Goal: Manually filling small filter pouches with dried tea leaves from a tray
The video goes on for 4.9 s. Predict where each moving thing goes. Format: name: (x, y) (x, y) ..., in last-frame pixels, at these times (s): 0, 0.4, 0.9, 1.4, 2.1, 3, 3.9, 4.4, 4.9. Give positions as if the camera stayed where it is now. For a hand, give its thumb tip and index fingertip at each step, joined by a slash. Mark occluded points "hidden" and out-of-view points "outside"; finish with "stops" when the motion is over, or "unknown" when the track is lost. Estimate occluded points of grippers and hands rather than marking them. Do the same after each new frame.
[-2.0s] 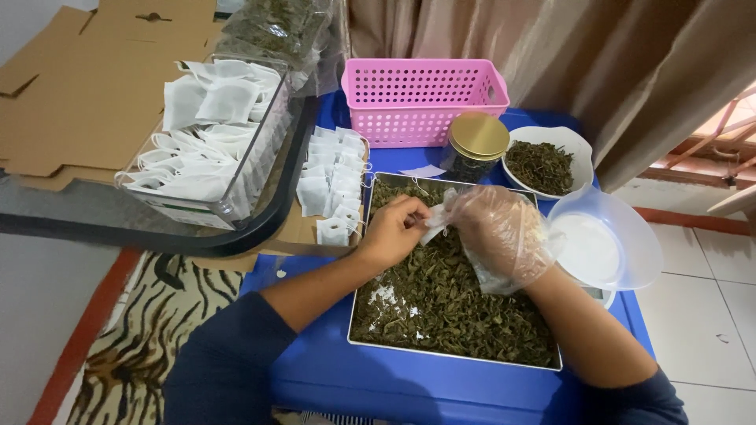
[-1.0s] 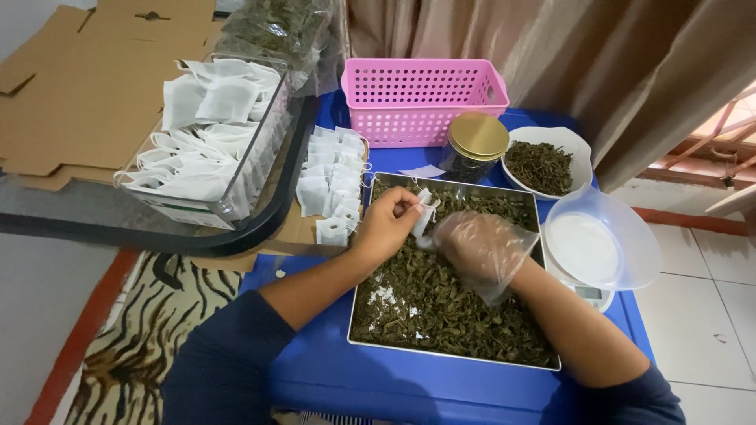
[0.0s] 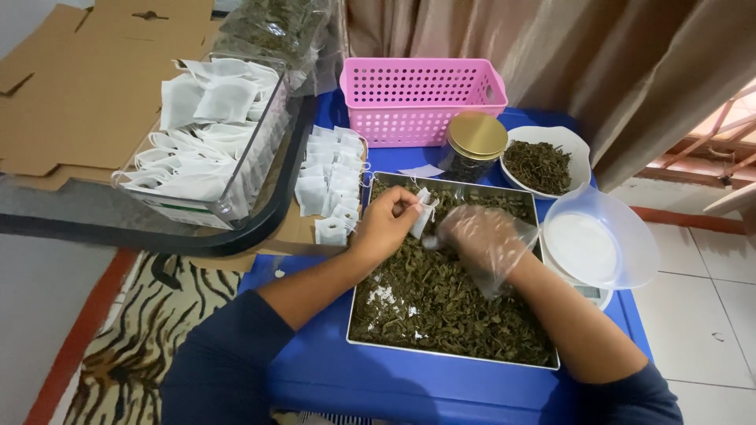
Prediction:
small white filter pouch: (423, 216) (423, 217) (423, 217) (423, 217) (422, 218) (425, 218) (430, 235) (425, 228) (427, 223)
left hand: (417, 210)/(418, 209) (418, 212)/(417, 210) (417, 210)/(418, 208) (419, 212)/(418, 210) (418, 212)/(418, 210) (421, 212)/(421, 213) (425, 225)/(429, 224) (418, 213)/(422, 212) (417, 210)/(419, 212)
right hand: (443, 242)/(444, 249) (466, 220)/(480, 217) (465, 216)/(473, 216) (455, 211)/(462, 210) (442, 247)/(444, 250) (563, 149)/(562, 157) (446, 219)/(455, 229) (441, 226)/(441, 217) (457, 240)/(463, 240)

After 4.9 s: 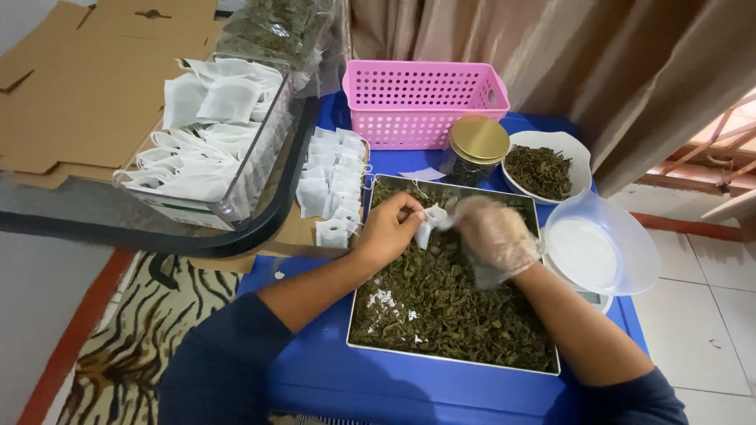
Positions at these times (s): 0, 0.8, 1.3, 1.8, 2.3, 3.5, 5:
right hand: (457, 243)/(463, 244) (441, 222)/(450, 224) (439, 222)/(446, 225) (452, 218)/(445, 219) (440, 220)/(443, 214) (449, 219)/(456, 214) (446, 214)/(442, 211)

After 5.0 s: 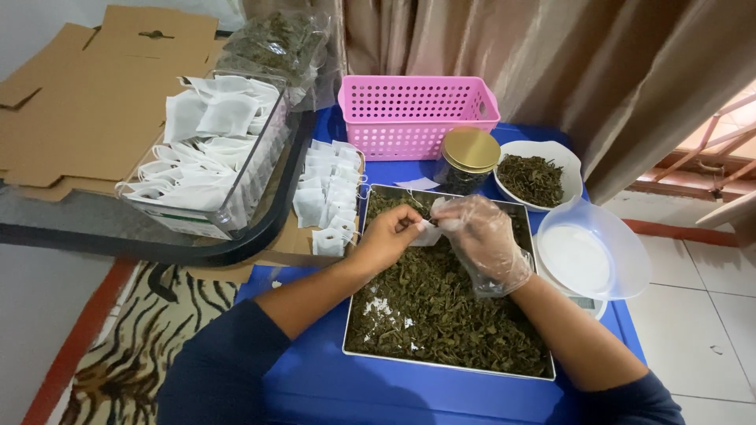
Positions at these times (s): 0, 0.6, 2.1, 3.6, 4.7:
right hand: (439, 222)/(435, 219) (433, 225)/(451, 235) (429, 240)/(433, 225) (437, 231)/(441, 238) (435, 233)/(441, 235)

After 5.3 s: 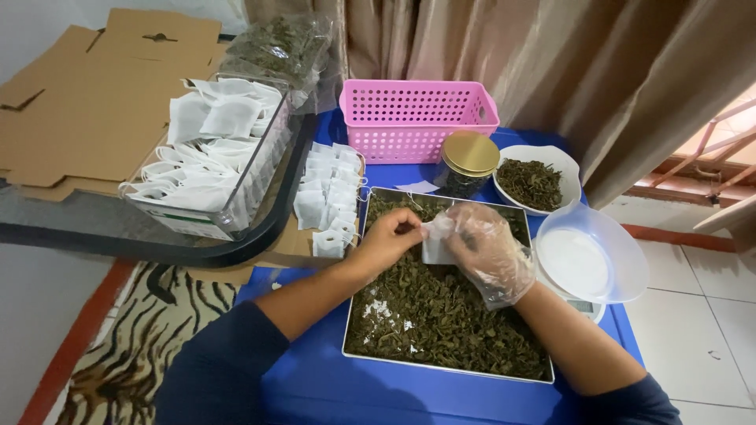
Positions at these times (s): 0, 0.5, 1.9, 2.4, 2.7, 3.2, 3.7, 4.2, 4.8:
small white filter pouch: (437, 244) (425, 244) (420, 231) stops
left hand: (424, 235)/(422, 233) (421, 232)/(423, 231) (423, 247)/(426, 227) (421, 247)/(425, 227) (423, 248)/(427, 229) (423, 250)/(430, 229) (427, 253)/(431, 234) (423, 244)/(428, 228) (421, 241)/(427, 226)
right hand: (441, 234)/(449, 232) (430, 249)/(439, 250) (445, 232)/(454, 235) (435, 222)/(449, 228) (431, 231)/(438, 221) (433, 231)/(453, 236) (433, 235)/(447, 239) (437, 229)/(434, 218) (433, 220)/(437, 213)

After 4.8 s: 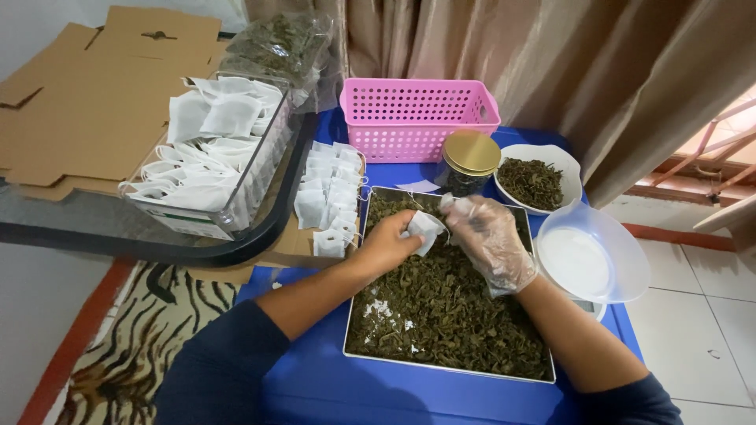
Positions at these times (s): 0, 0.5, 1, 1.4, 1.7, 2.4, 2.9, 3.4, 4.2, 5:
right hand: (434, 220)/(438, 213) (454, 209)/(458, 222) (442, 220)/(452, 215) (435, 224)/(437, 221) (445, 211)/(451, 206) (447, 212)/(450, 195) (439, 219)/(442, 212) (425, 231)/(434, 234) (440, 239)/(448, 243) (436, 232)/(443, 230)

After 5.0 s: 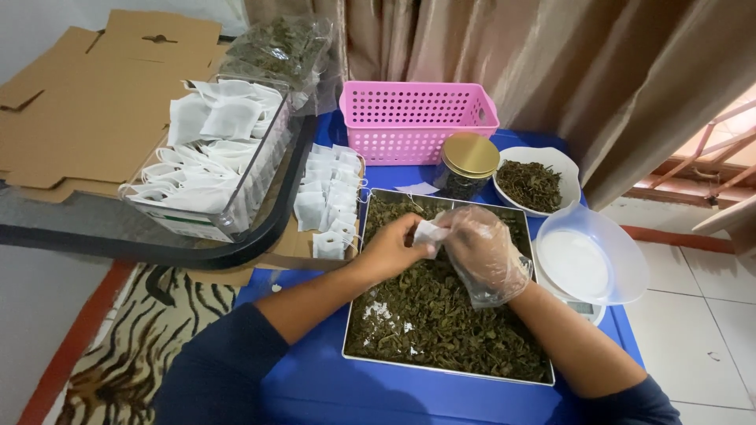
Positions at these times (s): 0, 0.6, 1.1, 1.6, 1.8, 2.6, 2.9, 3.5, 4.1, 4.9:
small white filter pouch: (429, 235) (426, 240) (441, 210) (312, 207) (307, 211) (311, 217) stops
small white filter pouch: (417, 189) (417, 189) (417, 189) (417, 189) (417, 189) (417, 189) (420, 194) (429, 207) (436, 218) (432, 231)
left hand: (430, 255)/(429, 240) (430, 256)/(431, 239) (432, 269)/(430, 242) (436, 273)/(420, 260) (435, 270)/(419, 267) (428, 271)/(428, 252) (428, 271)/(428, 253) (425, 274)/(423, 258) (428, 271)/(429, 253) (420, 237)/(423, 212)
right hand: (435, 234)/(442, 232) (430, 240)/(442, 238) (442, 231)/(454, 232) (340, 199)/(355, 204) (321, 191)/(338, 197) (423, 163)/(426, 164) (405, 182)/(412, 175) (382, 191)/(392, 187) (441, 174)/(442, 170) (445, 226)/(445, 230)

